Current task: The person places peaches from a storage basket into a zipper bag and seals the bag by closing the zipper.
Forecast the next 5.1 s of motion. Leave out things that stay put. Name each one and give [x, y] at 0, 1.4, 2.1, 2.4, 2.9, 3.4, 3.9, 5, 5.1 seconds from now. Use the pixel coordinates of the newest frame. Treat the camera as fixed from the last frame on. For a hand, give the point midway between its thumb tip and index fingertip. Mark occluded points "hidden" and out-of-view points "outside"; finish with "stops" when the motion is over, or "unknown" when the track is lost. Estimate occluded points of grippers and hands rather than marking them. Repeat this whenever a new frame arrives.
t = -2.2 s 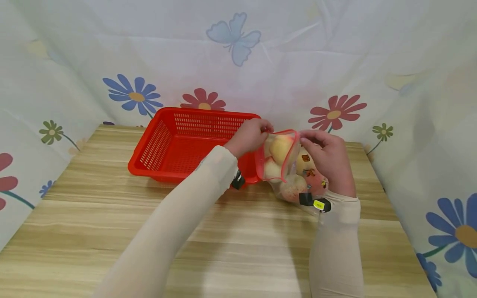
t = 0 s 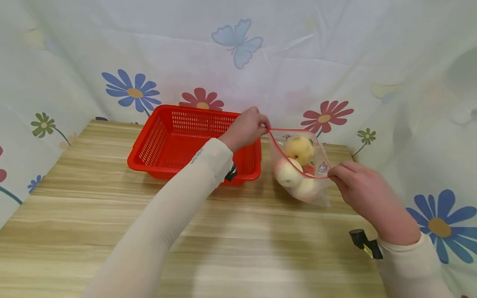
clear zipper bag of peaches: [300, 167] [309, 171] [310, 171] [308, 170] [302, 171] stops
left hand: [264, 132] [277, 135] [280, 131] [280, 128] [278, 128] [278, 128] [275, 129] stops
right hand: [321, 178] [358, 153] [346, 140] [320, 131] [280, 130] [279, 131] [283, 134] [294, 138] [295, 138]

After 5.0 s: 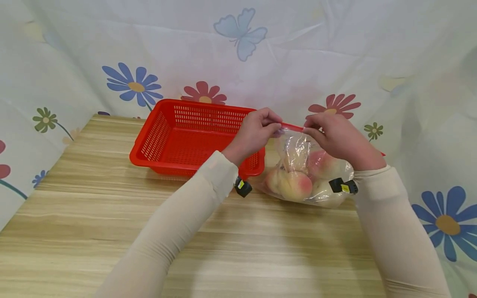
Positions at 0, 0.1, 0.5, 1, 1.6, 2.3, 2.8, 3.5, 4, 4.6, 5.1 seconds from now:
left hand: [277, 125] [276, 125] [275, 125] [274, 125] [272, 124] [269, 124] [267, 124] [265, 123] [264, 121] stops
right hand: [299, 134] [300, 134] [305, 135] [310, 137] [318, 139] [323, 140] [328, 140] [334, 142] [337, 142] [342, 144] [346, 145]

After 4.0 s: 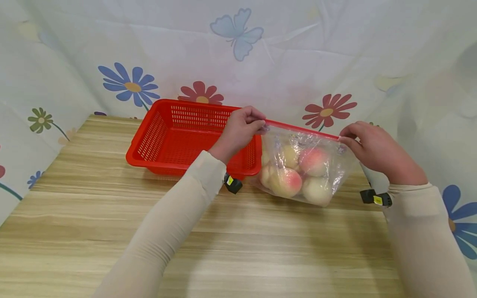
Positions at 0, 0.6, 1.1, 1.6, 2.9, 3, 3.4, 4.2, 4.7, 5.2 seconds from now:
clear zipper bag of peaches: [302, 164] [302, 164] [302, 163] [301, 162] [303, 162] [303, 161] [302, 163] [292, 167] [289, 168] [287, 169]
left hand: [261, 121] [259, 121] [258, 121] [256, 120] [256, 117] [258, 116] [263, 110] [275, 106] [284, 106] [288, 108]
right hand: [333, 142] [338, 143] [342, 145] [348, 146] [357, 151] [356, 153] [357, 163] [322, 193] [296, 201] [296, 142]

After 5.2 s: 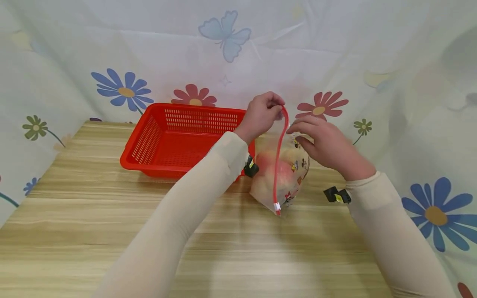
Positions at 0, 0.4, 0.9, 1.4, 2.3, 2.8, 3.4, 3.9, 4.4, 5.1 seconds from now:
clear zipper bag of peaches: [279, 167] [279, 169] [280, 169] [285, 166] [293, 168] [298, 181] [301, 186] [299, 177] stops
left hand: [278, 107] [279, 108] [272, 130] [269, 180] [263, 152] [266, 151] [270, 141] [270, 133] [276, 134] [284, 177]
right hand: [286, 140] [277, 132] [278, 130] [281, 129] [318, 135] [335, 161] [328, 151] [317, 143] [316, 143] [309, 181]

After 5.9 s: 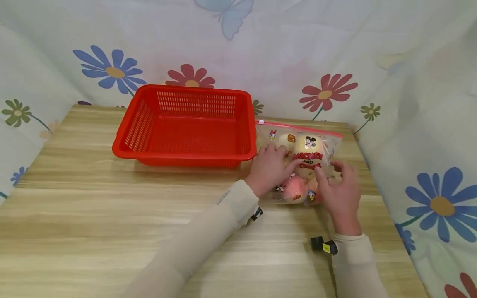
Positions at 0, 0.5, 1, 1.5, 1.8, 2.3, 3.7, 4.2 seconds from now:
left hand: [288, 157] [286, 165] [291, 157] [304, 159] [301, 158] [297, 163] [297, 154] [289, 144]
right hand: [314, 167] [293, 158] [289, 147] [294, 145] [293, 145] [297, 153] [296, 144] [291, 137]

